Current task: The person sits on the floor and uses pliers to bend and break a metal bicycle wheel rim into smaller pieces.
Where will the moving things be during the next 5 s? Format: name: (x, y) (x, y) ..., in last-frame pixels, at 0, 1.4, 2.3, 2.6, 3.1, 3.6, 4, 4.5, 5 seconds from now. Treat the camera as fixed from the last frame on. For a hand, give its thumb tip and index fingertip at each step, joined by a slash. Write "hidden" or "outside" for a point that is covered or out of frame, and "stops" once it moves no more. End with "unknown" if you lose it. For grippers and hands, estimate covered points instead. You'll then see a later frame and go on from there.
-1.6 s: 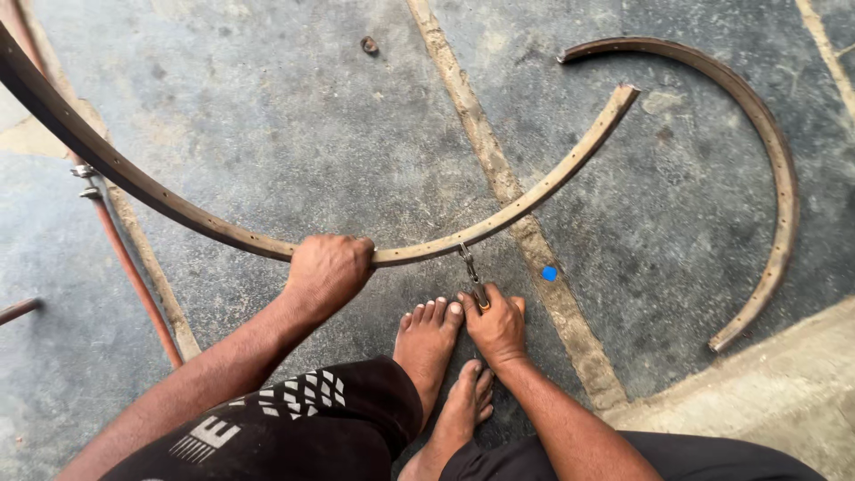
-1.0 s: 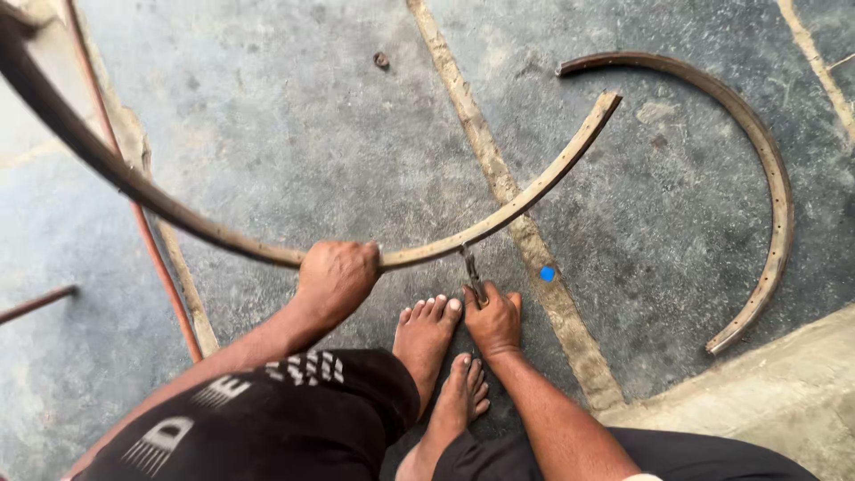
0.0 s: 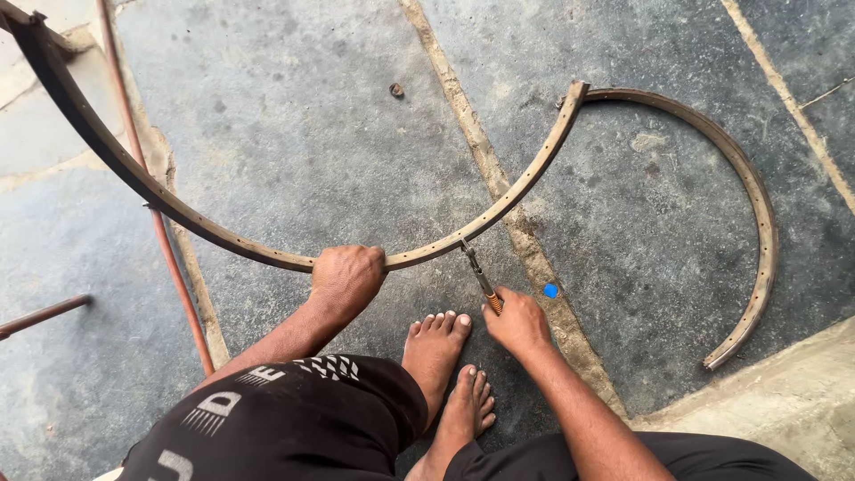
orange-handled pliers: (485, 285) (546, 316) (541, 298) (552, 288) (542, 296) (555, 309) (556, 293) (546, 298) (531, 308)
long curved metal rim section: (274, 257) (486, 256) (568, 189) (564, 202) (545, 223) (558, 237) (553, 223) (552, 225) (550, 233)
left hand: (377, 261)/(367, 271) (453, 268)/(453, 225) (484, 215)/(506, 197) (503, 233)/(512, 211) (486, 243)/(483, 227) (500, 248)/(499, 243) (470, 236)/(460, 228) (479, 241)/(469, 231) (504, 250)/(495, 244)
right hand: (483, 306)/(494, 295) (553, 354)/(561, 329) (537, 338)/(547, 297) (559, 339)/(565, 292) (547, 347)/(553, 298) (554, 356)/(551, 331) (551, 335)/(557, 303) (545, 343)/(557, 302) (528, 357)/(542, 304)

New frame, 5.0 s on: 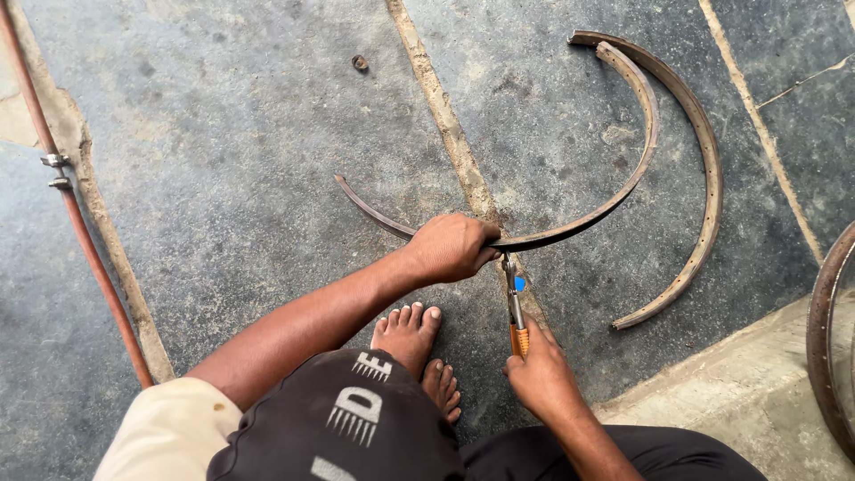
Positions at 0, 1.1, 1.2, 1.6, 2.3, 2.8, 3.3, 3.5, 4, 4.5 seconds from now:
orange-handled pliers: (516, 311) (491, 305) (487, 300) (480, 294) (481, 293) (476, 291) (473, 290) (467, 286) (470, 285) (490, 302)
long curved metal rim section: (541, 239) (511, 243) (509, 238) (509, 235) (538, 230) (533, 225) (522, 231) (514, 228) (471, 227) (451, 223)
left hand: (494, 256)/(485, 248) (473, 258)/(465, 257) (471, 254)/(464, 253) (461, 250)/(456, 248) (465, 252)/(462, 251) (454, 262)/(452, 256) (455, 266)/(448, 261) (450, 267)/(443, 264) (437, 248)/(433, 248) (430, 243)/(424, 239)
right hand: (514, 361)/(527, 307) (490, 346)/(497, 301) (487, 342)/(490, 295) (472, 331)/(487, 292) (463, 306)/(474, 308) (463, 290)/(477, 302) (463, 290)/(475, 302) (462, 290)/(473, 299) (474, 313)/(484, 293) (501, 339)/(501, 327)

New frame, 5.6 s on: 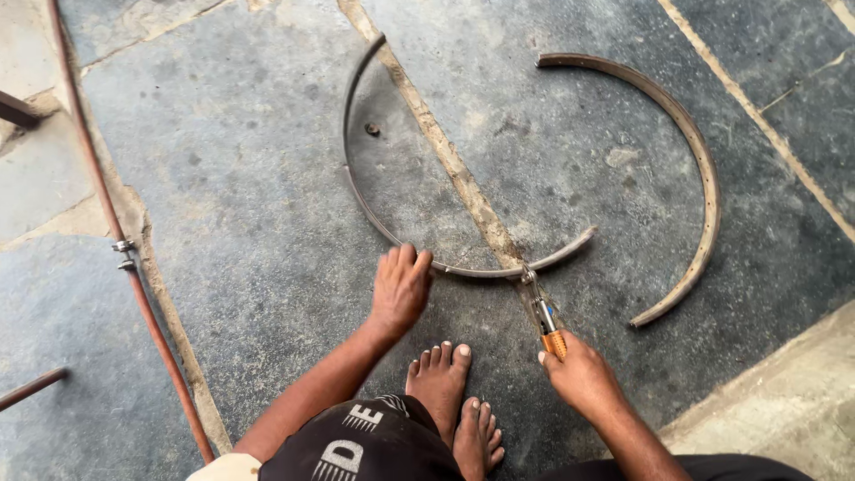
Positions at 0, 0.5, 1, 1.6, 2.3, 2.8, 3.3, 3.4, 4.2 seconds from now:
orange-handled pliers: (544, 315) (526, 342) (518, 325) (515, 324) (506, 324) (507, 327) (502, 329) (498, 331) (491, 327)
long curved metal rim section: (407, 249) (432, 258) (426, 272) (424, 279) (421, 282) (394, 288) (377, 300) (366, 303) (340, 313)
left hand: (429, 277)/(428, 265) (478, 267)/(472, 262) (501, 281)/(474, 274) (499, 285)/(476, 280) (492, 289)/(470, 284) (482, 296)/(466, 291) (469, 301)/(460, 298) (472, 305)/(462, 303) (460, 300)/(454, 298)
right hand: (542, 354)/(554, 342) (539, 385)/(544, 358) (535, 370)/(541, 336) (527, 370)/(534, 325) (512, 360)/(520, 325) (493, 332)/(507, 338) (491, 328)/(504, 338) stops

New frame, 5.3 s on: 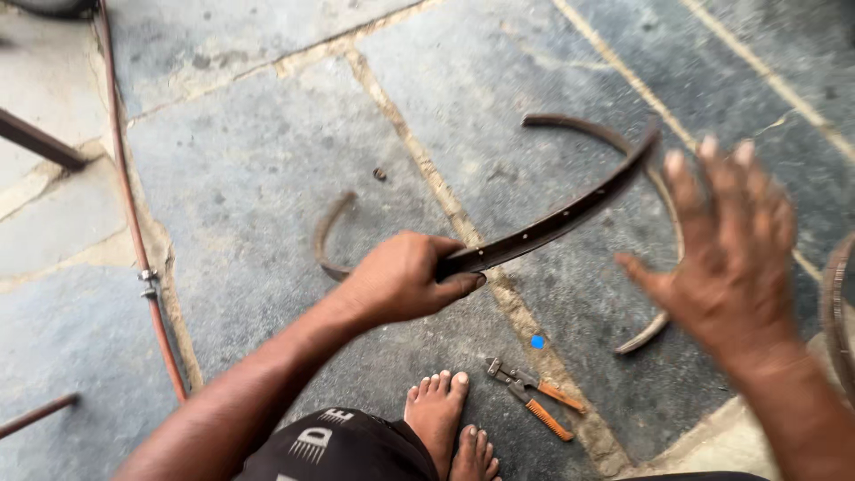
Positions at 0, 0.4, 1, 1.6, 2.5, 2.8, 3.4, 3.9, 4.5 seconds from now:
long curved metal rim section: (461, 262) (625, 227) (449, 285) (370, 313) (347, 353) (350, 355) (341, 255) (390, 297) (514, 254)
left hand: (474, 286)/(460, 273) (629, 272)/(648, 207) (827, 213)/(786, 202) (508, 308)/(508, 304) (529, 301)/(525, 302) (472, 306)/(467, 304) (499, 232)/(492, 239) (481, 327)/(467, 290) (434, 272)/(432, 269)
right hand: (620, 265)/(672, 168) (784, 170)/(850, 199) outside (612, 282)/(607, 286) (639, 271)/(677, 289) (547, 275)/(540, 288) (597, 221)/(604, 228) (507, 318)/(513, 306) (547, 367)/(557, 380)

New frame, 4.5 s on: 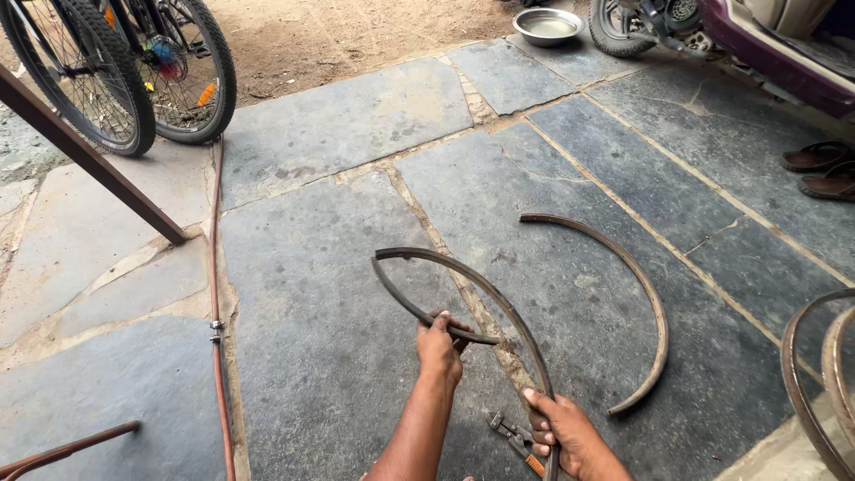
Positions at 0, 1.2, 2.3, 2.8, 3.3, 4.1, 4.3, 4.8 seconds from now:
long curved metal rim section: (501, 299) (574, 262) (558, 263) (646, 253) (495, 414) (721, 276) (739, 276) (614, 302)
left hand: (440, 312)/(439, 313) (421, 325)/(413, 329) (455, 293)/(449, 309) (463, 314)/(454, 324) (429, 301)/(430, 292) (424, 355)/(429, 356) (437, 367)/(438, 365) (453, 303)/(451, 295)
right hand: (530, 392)/(540, 406) (634, 382)/(637, 389) (601, 378)/(606, 393) (701, 380)/(711, 397) outside (827, 388)/(850, 383) (844, 391)/outside (674, 421)/(677, 425)

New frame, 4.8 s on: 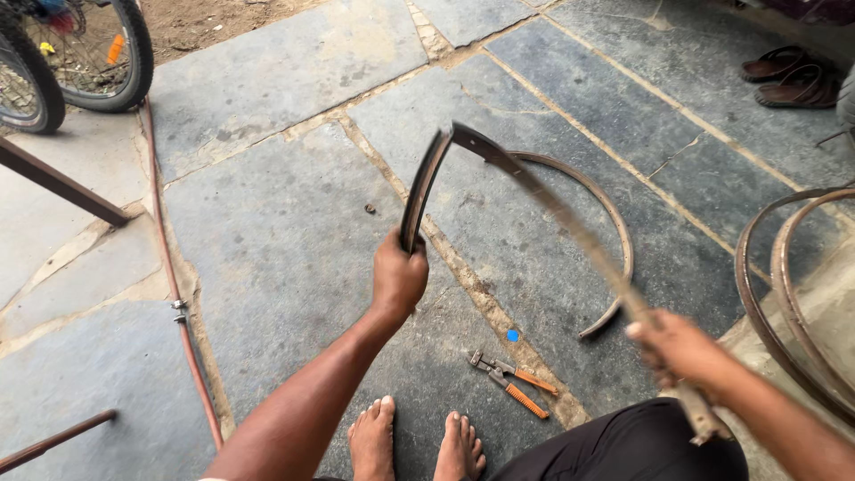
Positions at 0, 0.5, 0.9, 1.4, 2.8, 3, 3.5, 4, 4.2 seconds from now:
long curved metal rim section: (574, 227) (671, 212) (748, 246) (514, 253) (431, 266) (435, 277) (398, 215) (445, 269) (385, 262)
short metal rim piece: hidden (371, 216) (505, 347) (563, 350) stops
left hand: (415, 246)/(414, 238) (359, 241)/(359, 237) (507, 337)/(493, 310) (495, 225)/(495, 251) (520, 212)/(510, 251) (524, 211)/(515, 252) (468, 141)/(465, 123) (431, 178)/(444, 209) (446, 158)/(455, 205)
right hand: (634, 333)/(637, 337) (751, 329)/(768, 329) (817, 295)/(840, 269) (554, 251)/(558, 237) (521, 275)/(545, 273) (541, 264)/(554, 262) (538, 163)/(547, 166) (463, 218)/(466, 221) (473, 203)/(479, 207)

